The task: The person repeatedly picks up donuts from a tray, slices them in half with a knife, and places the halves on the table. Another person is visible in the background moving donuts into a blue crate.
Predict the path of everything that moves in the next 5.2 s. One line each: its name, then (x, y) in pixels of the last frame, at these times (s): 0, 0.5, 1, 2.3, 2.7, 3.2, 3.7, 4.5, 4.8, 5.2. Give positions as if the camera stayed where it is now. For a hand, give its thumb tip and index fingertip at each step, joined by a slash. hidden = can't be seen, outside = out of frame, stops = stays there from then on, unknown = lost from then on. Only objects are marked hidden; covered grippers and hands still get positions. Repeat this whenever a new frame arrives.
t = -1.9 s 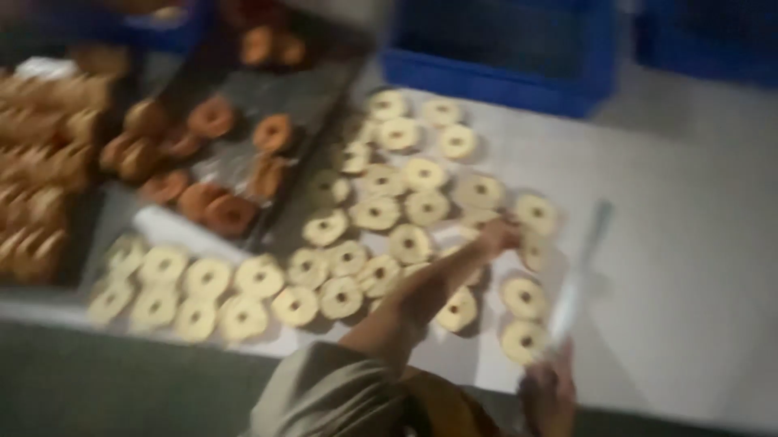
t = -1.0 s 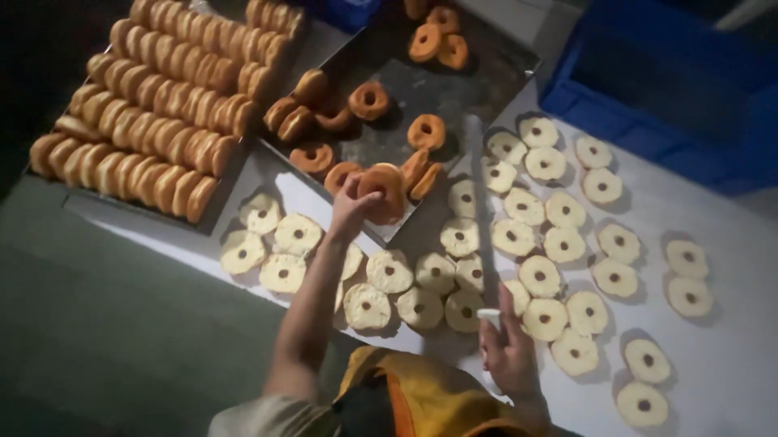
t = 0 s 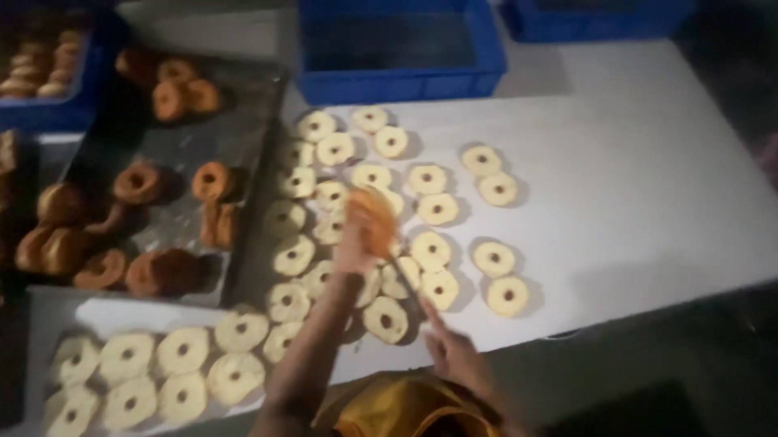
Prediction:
long knife with white handle: (396, 267) (438, 220) (484, 296) (220, 237) (248, 280) (292, 295) (403, 257) (536, 275) (492, 282) (433, 291)
golden-brown donut: (373, 221) (453, 224) (451, 214) (458, 206) stops
golden-brown donut: (209, 223) (209, 223) (209, 223) (230, 263) (240, 255) (245, 236) (409, 268) (572, 268) stops
golden-brown donut: (226, 226) (226, 226) (226, 226) (226, 226) (226, 226) (226, 226) (226, 226) (226, 226) (226, 226) (245, 239)
left hand: (362, 215)/(374, 207) (418, 211)/(445, 212) (440, 228)/(436, 209) (227, 265)/(243, 249) (240, 248)/(254, 236) (251, 226)/(268, 214) (399, 234)/(421, 246) (464, 267)/(470, 260) (315, 198)/(291, 184) (252, 226)/(256, 226)
right hand: (427, 326)/(431, 291) (465, 286)/(458, 258) (499, 319)/(509, 291) (267, 328)/(272, 285) (300, 372)/(289, 333) (330, 375)/(328, 335) (405, 345)/(420, 310) (508, 351)/(525, 327) unknown

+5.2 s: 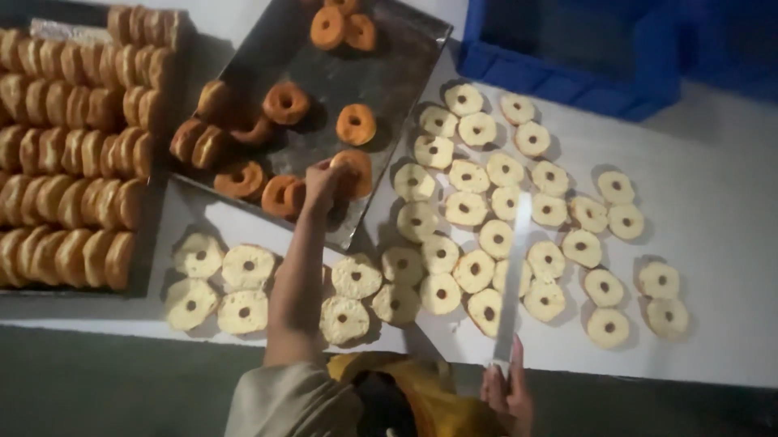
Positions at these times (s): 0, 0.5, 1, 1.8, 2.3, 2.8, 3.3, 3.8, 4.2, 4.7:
long knife with white handle: (513, 285) (426, 179) (456, 171) (552, 291) (565, 324) (571, 269) (444, 236) (350, 198) (385, 210) (431, 229)
golden-brown donut: (350, 175) (411, 248) (463, 231) (529, 258) (541, 306) (564, 244) stops
golden-brown donut: (283, 195) (283, 195) (283, 195) (283, 195) (283, 195) (268, 195) (257, 182) (290, 194) (363, 193) (431, 147)
left hand: (348, 163)/(350, 164) (411, 234)/(422, 213) (446, 207)/(459, 193) (502, 251)/(515, 237) (501, 305)/(510, 289) (301, 197)/(290, 187) (276, 181)/(261, 173) (291, 198)/(295, 192) (370, 178)/(380, 171) (435, 153)/(438, 149)
right hand: (494, 369)/(516, 339) (423, 298)/(447, 253) (447, 302)/(468, 265) (523, 356)/(526, 349) (518, 379)/(520, 368) (517, 334)/(538, 321) (423, 317)/(426, 311) (370, 302)/(385, 262) (394, 308)/(410, 269) (436, 299)/(456, 264)

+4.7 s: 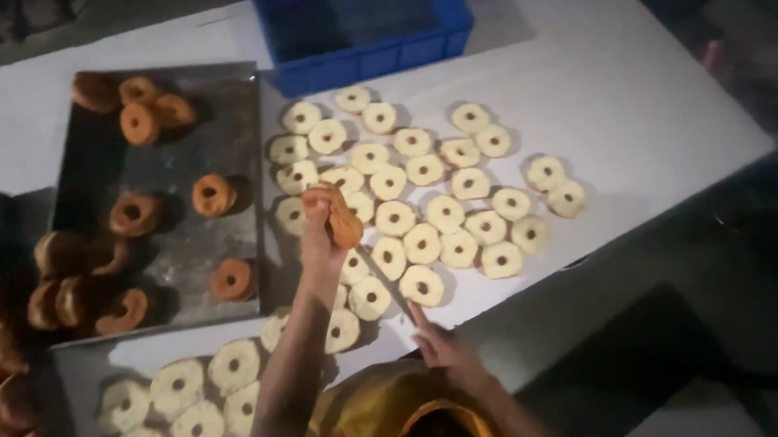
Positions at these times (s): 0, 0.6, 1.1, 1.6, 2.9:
long knife with white handle: (379, 277) (454, 213) (480, 212) (501, 210) (341, 201)
golden-brown donut: (336, 216) (431, 210) (433, 63) (441, 104) (441, 104)
golden-brown donut: (123, 312) (123, 312) (123, 312) (123, 312) (329, 217)
left hand: (347, 212)/(348, 207) (399, 217)/(421, 213) (421, 89)/(420, 74) (333, 245)/(332, 245) (327, 207)/(333, 195)
right hand: (417, 334)/(415, 294) (466, 277)/(468, 256) unknown

